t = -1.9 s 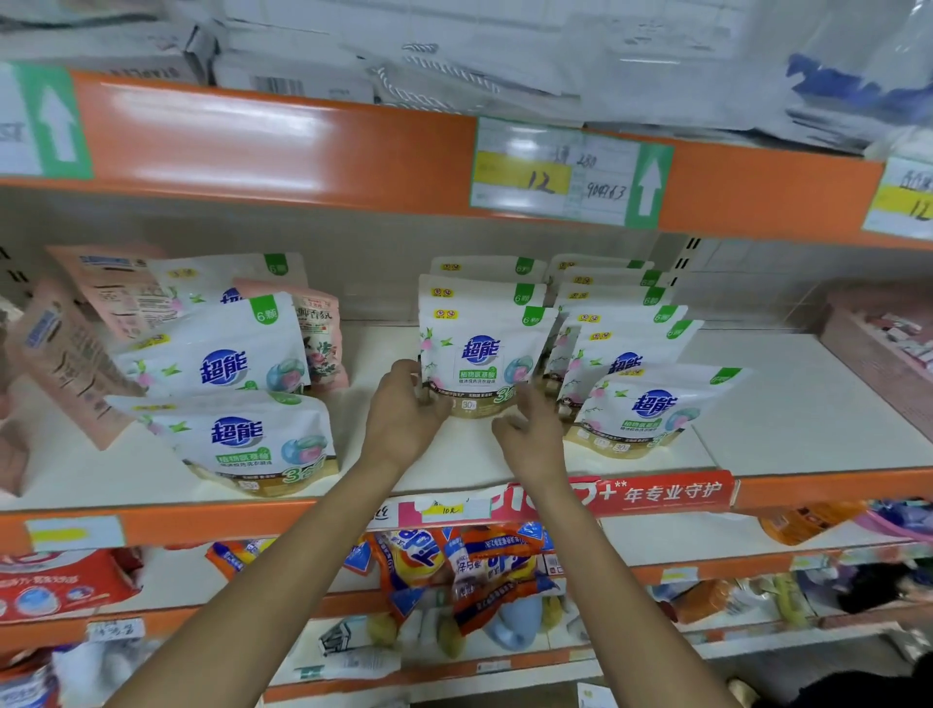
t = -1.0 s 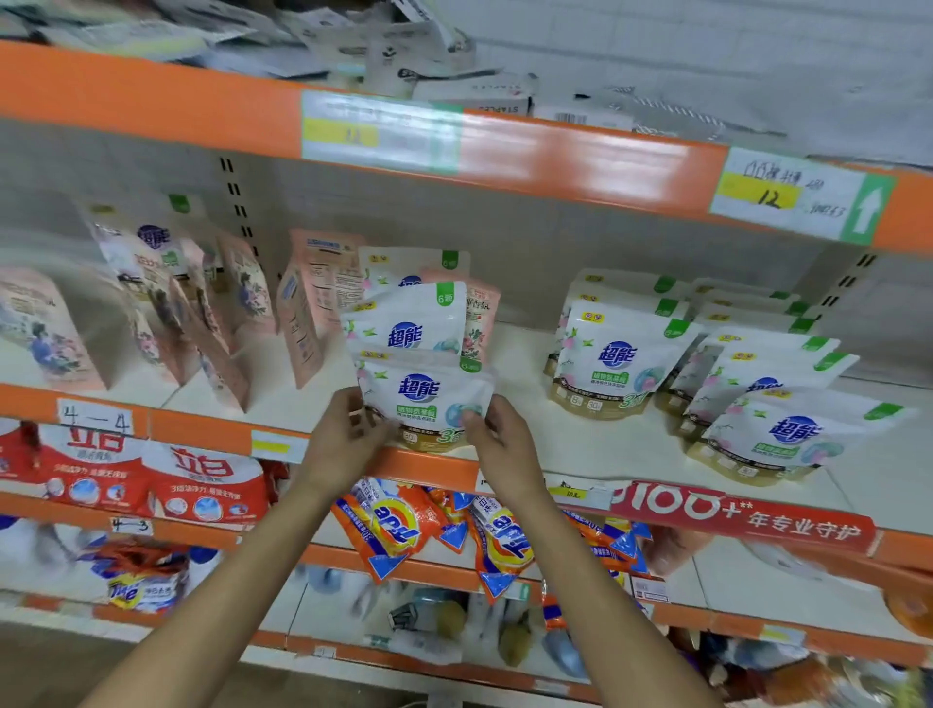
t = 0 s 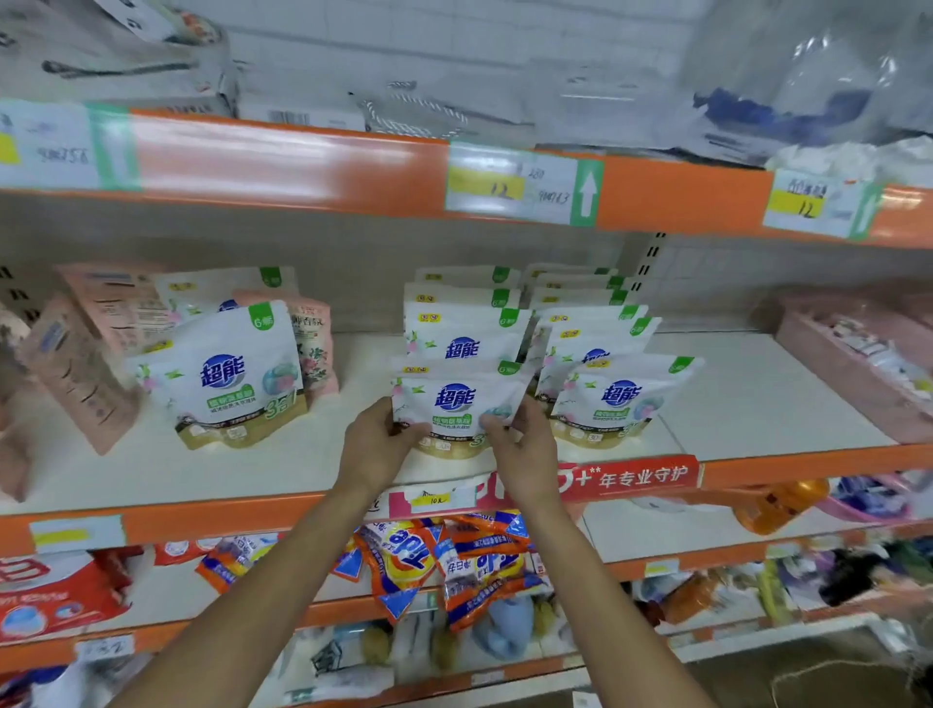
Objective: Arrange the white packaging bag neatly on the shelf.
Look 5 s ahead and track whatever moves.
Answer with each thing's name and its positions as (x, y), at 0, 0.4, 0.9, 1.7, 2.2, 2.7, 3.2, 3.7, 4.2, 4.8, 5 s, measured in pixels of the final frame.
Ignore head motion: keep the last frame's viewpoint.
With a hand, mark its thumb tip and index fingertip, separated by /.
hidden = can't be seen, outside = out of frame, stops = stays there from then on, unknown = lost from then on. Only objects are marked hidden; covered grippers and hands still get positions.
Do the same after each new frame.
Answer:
white detergent pouch: (456, 406) (469, 390) (470, 387) (455, 368) stops
white detergent pouch: (226, 377) (226, 377) (226, 377) (226, 377) (226, 377) (218, 376) (237, 404) (353, 423) (450, 421) (473, 412) (474, 411)
left hand: (427, 424)/(419, 410) (445, 417)/(427, 407) (448, 412)/(426, 394) (428, 416)/(396, 390) (234, 430)/(224, 423) (185, 426)/(157, 412) (214, 439)/(209, 415) (329, 457)/(326, 426) (419, 446)/(415, 421) (446, 436)/(436, 407) (445, 442)/(432, 413)
right hand: (487, 417)/(497, 395) (480, 413)/(507, 379) (483, 410)/(508, 379) (498, 435)/(505, 429) (305, 449)/(313, 420) (278, 397)/(287, 363) (289, 410)/(296, 402) (403, 434)/(396, 427) (490, 436)/(491, 420) (496, 434)/(516, 408) (494, 440)/(518, 408)

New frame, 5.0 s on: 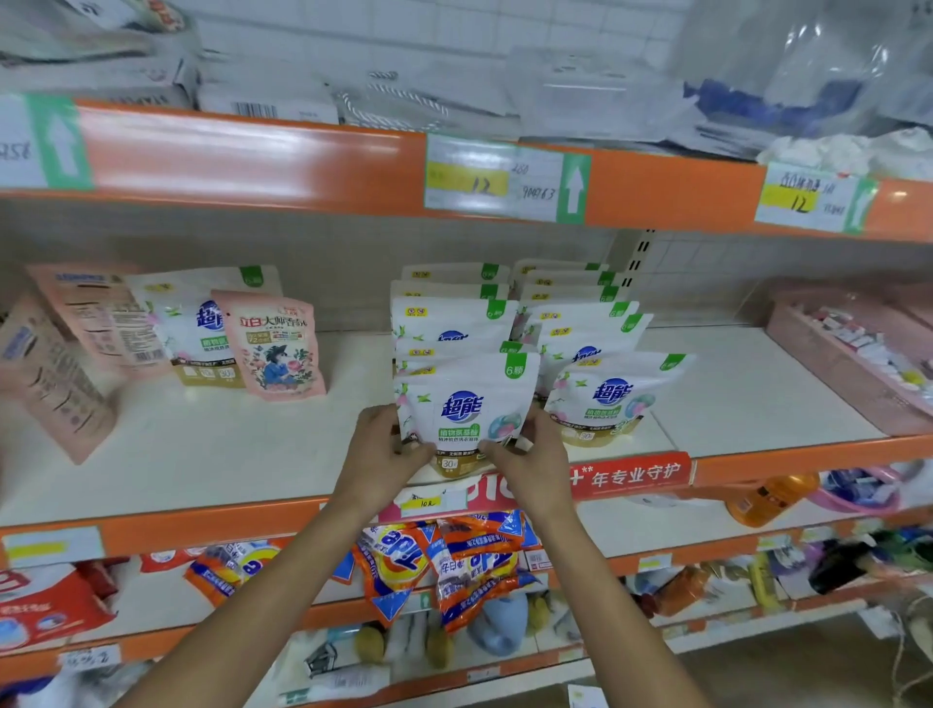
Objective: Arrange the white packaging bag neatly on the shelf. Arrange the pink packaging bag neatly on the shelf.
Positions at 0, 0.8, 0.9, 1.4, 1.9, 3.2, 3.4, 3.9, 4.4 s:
white detergent pouch: (198, 324) (198, 324) (198, 324) (198, 324) (198, 324) (198, 324) (193, 322) (194, 327) (217, 330)
pink illustrated pouch: (273, 346) (273, 346) (273, 346) (273, 346) (273, 346) (273, 346) (254, 342) (258, 341) (268, 360)
left hand: (433, 444)/(419, 414) (429, 434)/(425, 386) (429, 433)/(423, 386) (432, 435)/(417, 391) (389, 432)/(364, 401) (168, 379)/(157, 375) (169, 363)/(157, 347) (165, 365)/(169, 368) (221, 366)/(220, 360)
right hand: (483, 441)/(507, 408) (479, 434)/(494, 398) (479, 432)/(495, 397) (481, 441)/(506, 403) (449, 468)/(456, 458) (304, 377)/(329, 359) (297, 368)/(309, 352) (315, 364)/(313, 369) (328, 386)/(322, 388)

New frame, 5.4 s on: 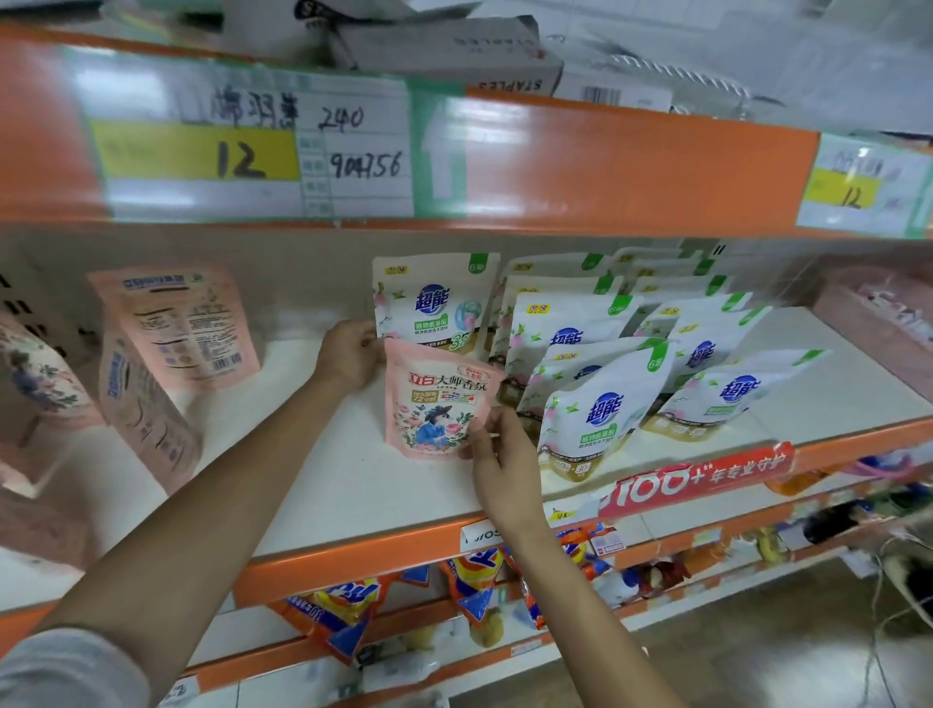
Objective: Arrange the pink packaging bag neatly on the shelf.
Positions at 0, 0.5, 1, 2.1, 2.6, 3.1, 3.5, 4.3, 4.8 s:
pink illustrated pouch: (437, 401) (438, 401) (439, 402) (321, 382) (321, 331) (299, 300) stops
pink illustrated pouch: (146, 409) (146, 409) (146, 409) (146, 409) (146, 409) (146, 409) (146, 409) (151, 408) (252, 414)
right hand: (477, 418)/(473, 425) (477, 422)/(474, 428) (477, 425)/(473, 430) (355, 409)/(352, 401) (391, 426)/(382, 398) (390, 431)/(370, 408) (274, 469)/(256, 427) (179, 450)/(164, 435) (292, 436)/(262, 428)

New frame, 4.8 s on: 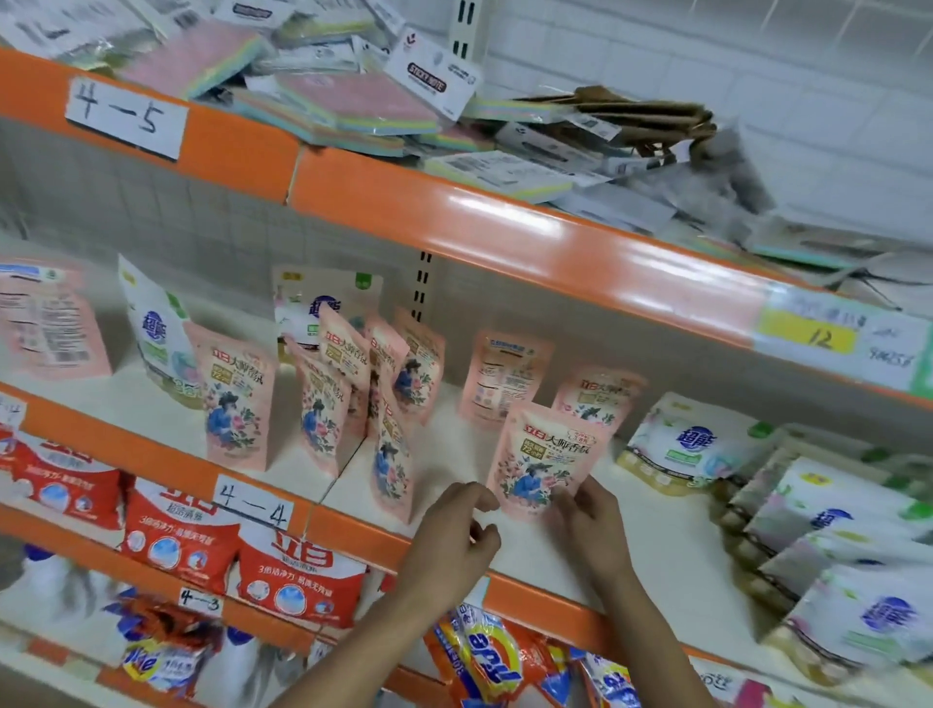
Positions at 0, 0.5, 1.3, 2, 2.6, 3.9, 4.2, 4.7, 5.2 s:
pink illustrated pouch: (542, 461) (580, 468) (592, 432) (595, 429) (595, 421) stops
pink illustrated pouch: (391, 455) (391, 455) (391, 455) (391, 455) (391, 455) (471, 463) stops
left hand: (493, 520)/(498, 503) (545, 488)/(545, 474) (563, 448)/(557, 440) (564, 456)/(553, 441) (484, 535)/(502, 525) (341, 475)/(307, 421) (363, 458)/(317, 423) (363, 453)/(316, 396) (377, 437)/(307, 385)
right hand: (557, 491)/(545, 475) (594, 508)/(587, 496) (610, 460)/(603, 461) (613, 483)/(621, 462) (515, 525)/(509, 493) (464, 487)/(460, 487) (468, 493)/(464, 485) (472, 500)/(469, 489) (472, 503)/(471, 489)

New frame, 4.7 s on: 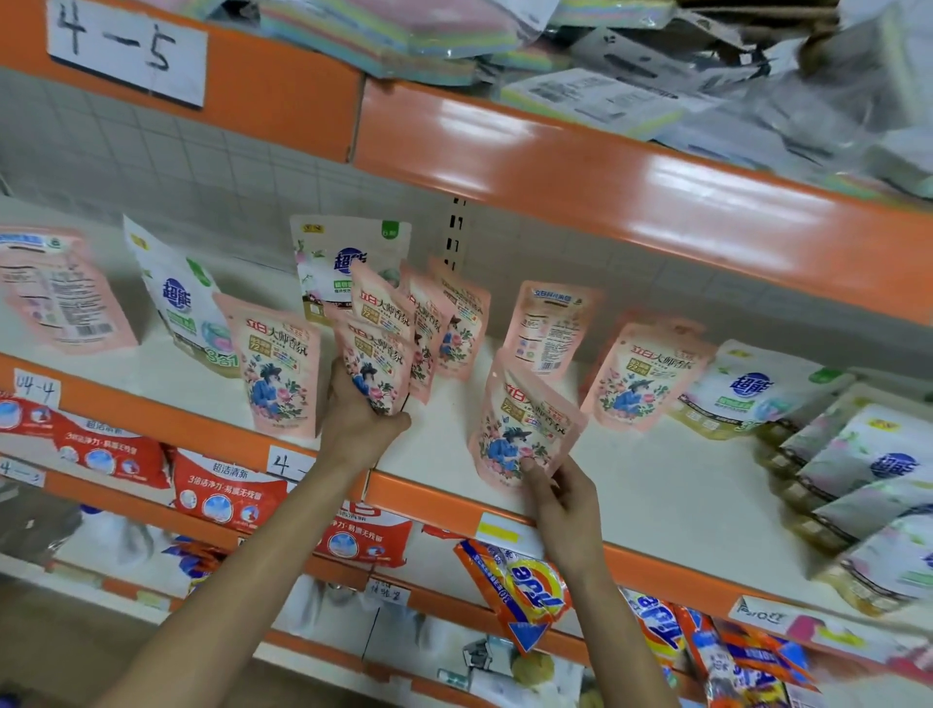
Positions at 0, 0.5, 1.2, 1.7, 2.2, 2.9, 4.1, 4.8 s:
pink illustrated pouch: (522, 426) (521, 429) (525, 430) (609, 460) (681, 504) (711, 512) (695, 471) (669, 433)
pink illustrated pouch: (373, 366) (374, 364) (400, 406) (476, 443) (586, 442) (662, 411) (660, 400) (631, 393)
left hand: (411, 417)/(355, 361) (425, 402)/(343, 348) (438, 452)/(381, 398) (461, 458)/(447, 454) (558, 457)/(548, 443) (620, 433)/(611, 423) (602, 421)/(582, 411) (494, 408)/(489, 408)
right hand: (529, 461)/(523, 449) (529, 464)/(524, 449) (534, 463)/(527, 450) (618, 487)/(605, 475) (684, 523)/(673, 508) (707, 533)/(695, 517) (691, 491)/(676, 473) (670, 455)/(664, 449)

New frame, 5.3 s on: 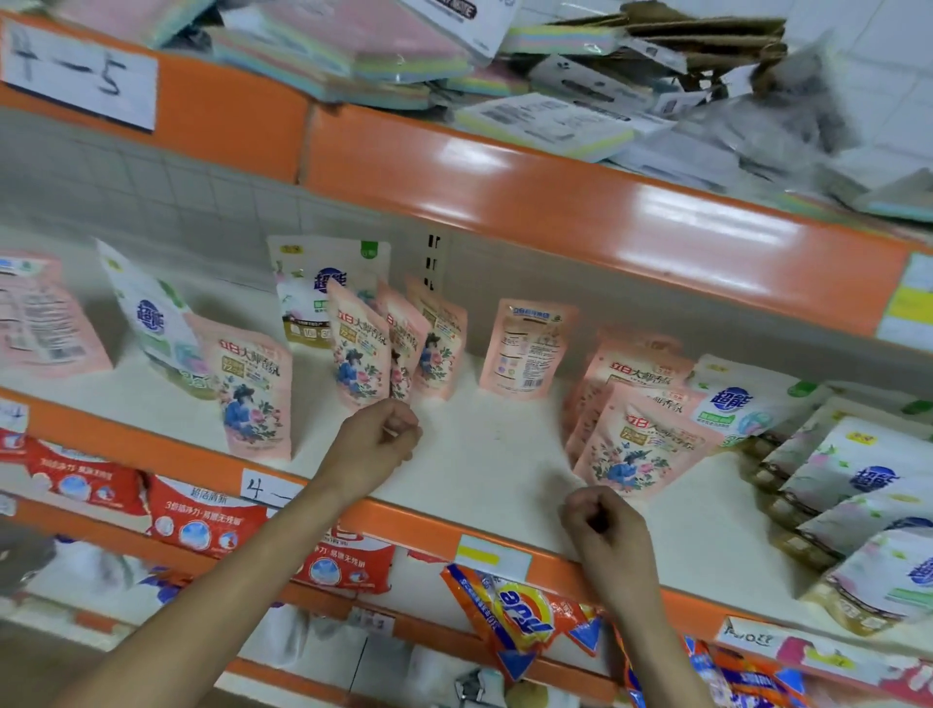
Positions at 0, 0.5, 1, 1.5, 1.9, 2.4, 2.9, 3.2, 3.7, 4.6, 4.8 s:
pink illustrated pouch: (359, 349) (356, 348) (358, 349) (358, 359) (372, 371) (399, 382) (410, 389) (419, 393) (440, 401) (382, 373) (382, 373)
pink illustrated pouch: (404, 345) (404, 345) (412, 355) (467, 419) (550, 466) (633, 498) (645, 491) stops
left hand: (414, 430)/(416, 428) (362, 399)/(347, 372) (352, 384)/(330, 335) (356, 401)/(339, 364) (366, 406)/(367, 376) (390, 416)/(396, 385) (395, 421)/(407, 389) (402, 425)/(414, 393) (407, 421)/(413, 410) (370, 419)/(328, 382) (412, 467)/(394, 429)
right hand: (568, 516)/(562, 514) (399, 406)/(411, 395) (414, 391)/(413, 400) (484, 448)/(481, 461) (567, 495)/(555, 487) (649, 523)/(634, 520) (661, 517)/(647, 509) (658, 524)/(652, 518) (659, 540)/(676, 537) (576, 548)/(576, 556) (571, 548)/(572, 559)

